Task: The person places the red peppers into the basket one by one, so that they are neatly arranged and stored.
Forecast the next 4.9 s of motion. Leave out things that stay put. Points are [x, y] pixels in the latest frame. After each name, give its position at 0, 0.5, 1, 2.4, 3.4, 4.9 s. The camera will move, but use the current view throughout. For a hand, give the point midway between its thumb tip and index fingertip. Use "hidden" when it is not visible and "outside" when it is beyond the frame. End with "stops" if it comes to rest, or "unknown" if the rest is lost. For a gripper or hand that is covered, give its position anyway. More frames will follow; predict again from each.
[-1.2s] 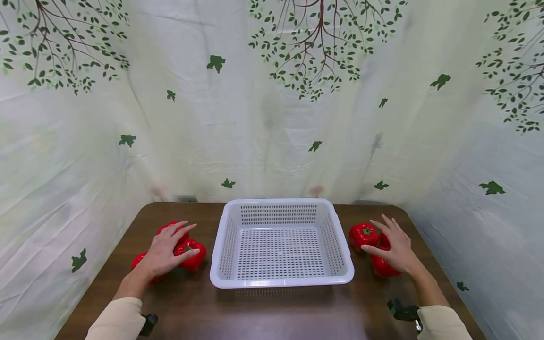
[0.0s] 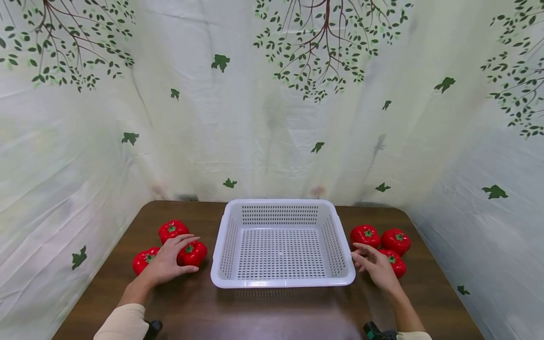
red bell pepper: [192, 255] [192, 255] [192, 255] [193, 255] [203, 220] [255, 215]
left hand: [190, 253] [187, 255] [188, 255] [187, 255] [196, 219] [246, 213]

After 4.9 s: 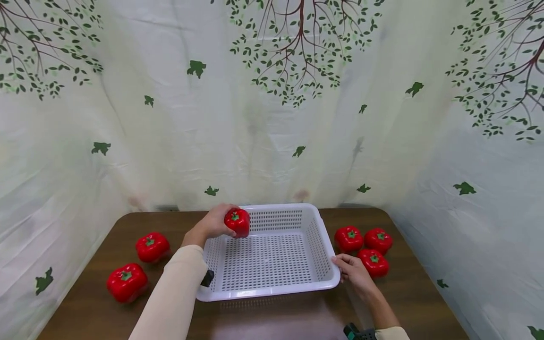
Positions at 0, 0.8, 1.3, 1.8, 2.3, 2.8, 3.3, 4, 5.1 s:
left hand: [228, 221] [229, 230] [229, 230] [230, 228] [221, 220] [196, 224] [156, 238] [118, 262] [120, 275]

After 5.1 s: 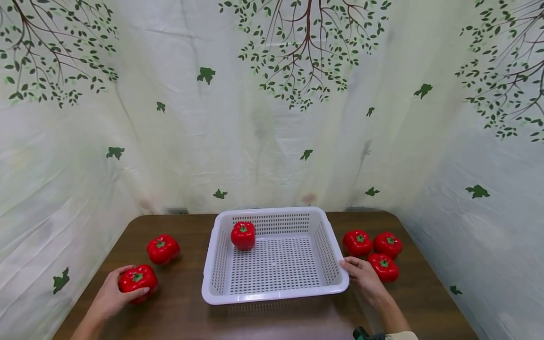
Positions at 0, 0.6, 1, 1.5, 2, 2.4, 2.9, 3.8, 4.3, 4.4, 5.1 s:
red bell pepper: [138, 282] [138, 283] [141, 282] [151, 275] [160, 266] [164, 258] [173, 249] [208, 234] [225, 227] [227, 227] [250, 221]
left hand: [132, 275] [133, 275] [135, 275] [145, 268] [152, 261] [159, 253] [168, 244] [199, 229] [217, 222] [219, 222] [243, 219]

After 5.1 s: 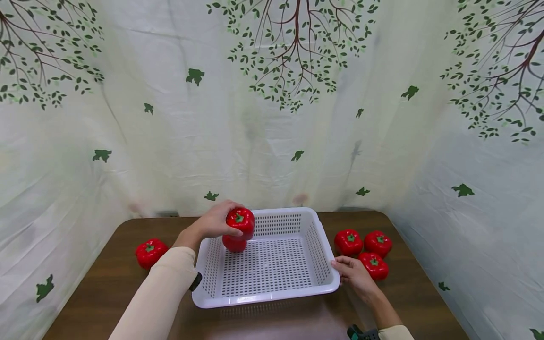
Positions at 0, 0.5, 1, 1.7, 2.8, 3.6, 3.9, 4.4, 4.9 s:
red bell pepper: [241, 223] [257, 226] [263, 226] [262, 233] stops
left hand: [234, 221] [251, 223] [257, 223] [257, 231] [250, 222] [180, 218] [152, 226] [132, 240] [134, 249]

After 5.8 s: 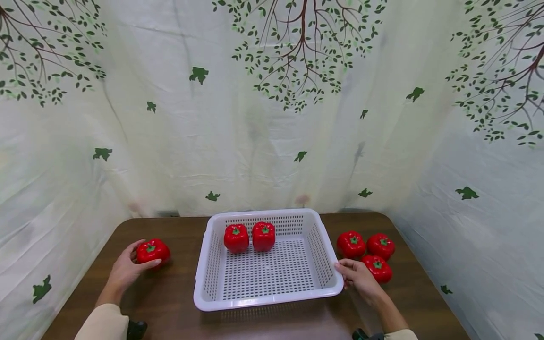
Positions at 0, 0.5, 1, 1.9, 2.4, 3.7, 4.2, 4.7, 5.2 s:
red bell pepper: [153, 253] [152, 254] [156, 254] [172, 242] [181, 233] [241, 217] [261, 217] [279, 220] [288, 227]
left hand: [142, 248] [143, 250] [149, 251] [165, 238] [173, 229] [233, 214] [253, 215] [271, 217] [281, 225]

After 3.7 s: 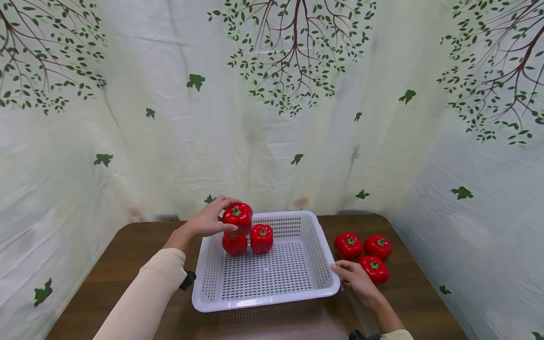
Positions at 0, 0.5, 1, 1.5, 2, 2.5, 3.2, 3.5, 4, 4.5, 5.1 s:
red bell pepper: [238, 218] [258, 218] [275, 221] [285, 228] [291, 232] [289, 234] [285, 237] stops
left hand: [230, 216] [250, 216] [268, 219] [278, 227] [284, 230] [282, 232] [279, 235] [279, 234] [277, 227] [258, 226] [201, 234]

